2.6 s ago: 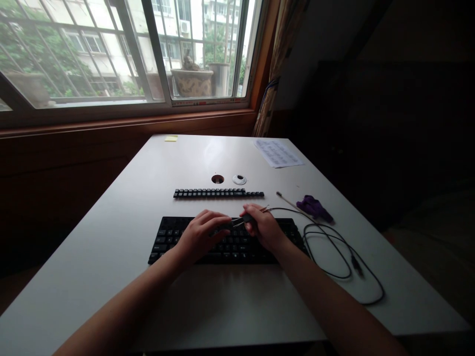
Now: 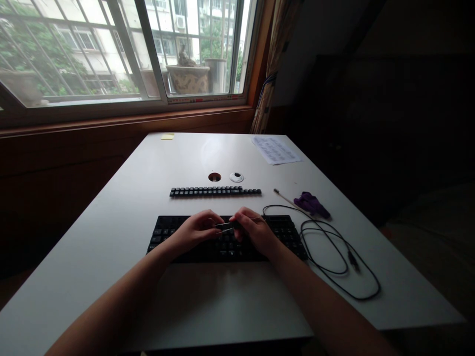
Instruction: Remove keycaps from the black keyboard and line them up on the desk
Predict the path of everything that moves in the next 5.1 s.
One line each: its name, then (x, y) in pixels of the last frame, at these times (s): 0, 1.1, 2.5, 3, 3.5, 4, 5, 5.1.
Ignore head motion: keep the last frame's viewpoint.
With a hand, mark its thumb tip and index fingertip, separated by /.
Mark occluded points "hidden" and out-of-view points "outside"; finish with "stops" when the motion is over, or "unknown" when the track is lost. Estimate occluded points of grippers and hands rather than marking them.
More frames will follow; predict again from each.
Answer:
wire keycap puller: (235, 225) (236, 226) (256, 216) (257, 224) (245, 229) (248, 226) (267, 213) (278, 202)
black keycap: (219, 227) (219, 227) (221, 220) (218, 217) (223, 223) (225, 222) (248, 206) (262, 196)
left hand: (223, 233)/(224, 226) (219, 223)/(222, 223) (215, 218)/(216, 216) (215, 219)/(217, 214) (220, 226)/(222, 224) stops
right hand: (237, 215)/(233, 223) (238, 215)/(234, 223) (263, 201)/(254, 213) (246, 215)/(241, 225) (227, 227)/(224, 224) (226, 228)/(228, 222) (251, 211)/(248, 204) (264, 201)/(263, 195)

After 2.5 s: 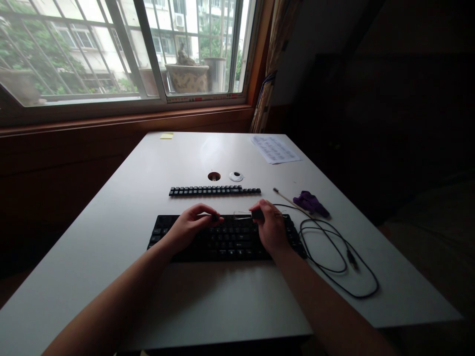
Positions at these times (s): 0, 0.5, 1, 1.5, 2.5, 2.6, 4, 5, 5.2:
wire keycap puller: (255, 215) (257, 223) (245, 228) (247, 225) (266, 212) (277, 201) hidden hidden hidden
black keycap: (220, 219) (217, 216) (223, 222) (224, 221) (248, 205) (262, 195) (264, 190) stops
left hand: (215, 217)/(215, 215) (214, 218)/(217, 214) (220, 225)/(222, 223) (220, 225)/(224, 219) (221, 223)/(223, 221) stops
right hand: (263, 200)/(253, 212) (245, 214)/(241, 224) (226, 226)/(223, 223) (226, 227)/(228, 221) (251, 210)/(247, 203) (263, 200)/(262, 194) (266, 193)/(263, 190) stops

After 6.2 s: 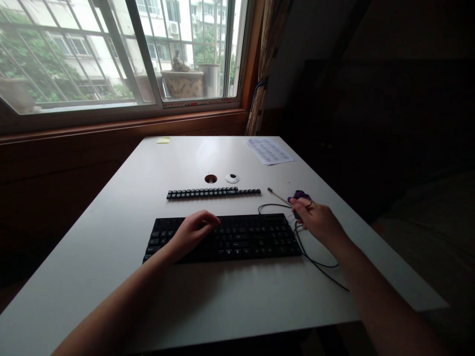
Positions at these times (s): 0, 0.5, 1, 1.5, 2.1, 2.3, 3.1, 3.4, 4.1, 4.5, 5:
wire keycap puller: (298, 213) (298, 215) (297, 214) (296, 213) (299, 213) (300, 212) (262, 213) (236, 217) (234, 221) (251, 214) (255, 222)
black keycap: hidden (287, 224) (287, 224) (287, 224) (287, 224) (286, 221) (244, 218) (221, 222) (216, 224) (213, 220) (208, 216)
left hand: (216, 224)/(219, 225) (216, 224)/(219, 225) (216, 225)/(219, 226) (216, 225)/(220, 225) (216, 225)/(220, 226) (216, 225)/(220, 226) (220, 229)/(222, 222) (220, 230)/(220, 220) (218, 229)/(218, 223) (212, 222)/(207, 216) (211, 220)/(208, 216)
right hand: (293, 202)/(292, 213) (290, 207)/(294, 216) (291, 205)/(292, 212) (286, 210)/(294, 219) (291, 205)/(293, 212) (294, 203)/(295, 211) (262, 199)/(259, 210) (237, 203)/(233, 214) (240, 209)/(232, 219) (256, 202)/(248, 211) (245, 212)/(245, 220)

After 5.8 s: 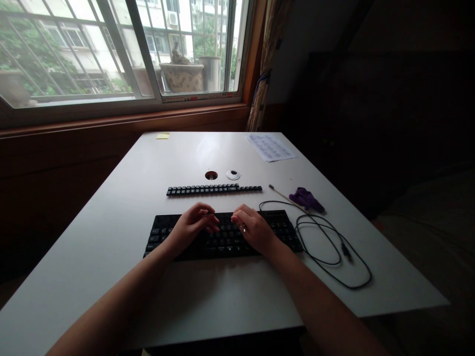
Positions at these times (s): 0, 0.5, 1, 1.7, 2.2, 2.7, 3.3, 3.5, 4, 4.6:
wire keycap puller: (244, 228) (242, 230) (244, 229) (247, 233) (246, 234) (246, 233) (259, 212) (278, 196) hidden hidden
black keycap: (210, 213) (212, 213) (217, 219) (222, 226) (222, 228) (222, 227) (241, 208) (264, 194) (266, 187) (264, 188)
left hand: (214, 216)/(213, 214) (214, 217)/(213, 211) (219, 225)/(219, 218) (222, 232)/(218, 225) (222, 235)/(218, 227) (222, 234)/(216, 229) (223, 230)/(222, 229) (222, 229)/(223, 229) (223, 232)/(227, 233) (222, 234)/(228, 235)
right hand: (235, 218)/(233, 224) (233, 219)/(233, 226) (234, 219)/(230, 223) (229, 230)/(225, 223) (227, 233)/(225, 227) (227, 232)/(224, 225) (246, 213)/(242, 207) (267, 197)/(264, 193) (269, 189)/(267, 187) (268, 189)/(265, 187)

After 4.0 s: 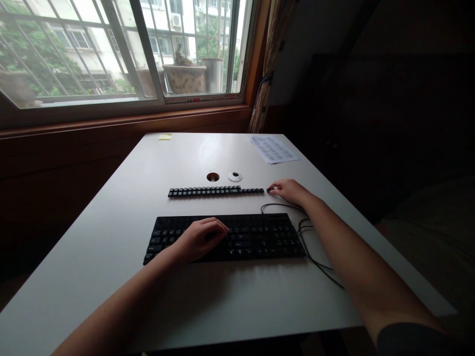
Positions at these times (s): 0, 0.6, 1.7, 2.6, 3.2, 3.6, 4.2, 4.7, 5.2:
wire keycap puller: hidden hidden hidden hidden hidden hidden (292, 206) (291, 216) (292, 216)
left hand: (225, 236)/(229, 236) (224, 237)/(230, 238) (225, 237)/(230, 239) (224, 237)/(229, 239) (224, 237)/(230, 238) (223, 235)/(229, 235) (201, 214)/(208, 214) (207, 232)/(207, 231) (202, 233)/(207, 231)
right hand: (271, 191)/(269, 190) (271, 192)/(267, 189) (269, 193)/(265, 189) (269, 193)/(265, 189) (269, 193)/(265, 189) (270, 191)/(267, 185) (283, 204)/(278, 202) (284, 213)/(279, 211) (285, 214)/(279, 212)

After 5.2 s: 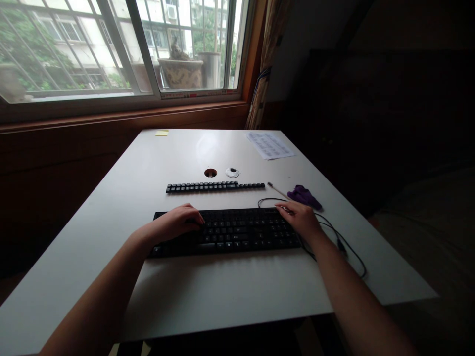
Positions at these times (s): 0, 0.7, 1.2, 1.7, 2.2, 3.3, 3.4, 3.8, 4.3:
wire keycap puller: (287, 210) (287, 209) (288, 210) (288, 209) (287, 209) (287, 209) (287, 209) (289, 209) (300, 202)
left hand: (200, 226)/(204, 224) (201, 227)/(205, 222) (200, 224)/(204, 222) (200, 222)/(200, 222) (200, 224)/(201, 222) (203, 222)/(203, 228) (203, 223)/(203, 229) (203, 230)/(201, 237) (166, 206)/(170, 206)
right hand: (280, 208)/(275, 206) (280, 208)/(275, 206) (279, 208)/(276, 206) (280, 208)/(275, 206) (280, 208)/(275, 206) (280, 208)/(275, 206) (280, 208)/(275, 206) (281, 207)/(276, 205) (299, 195)/(292, 202)

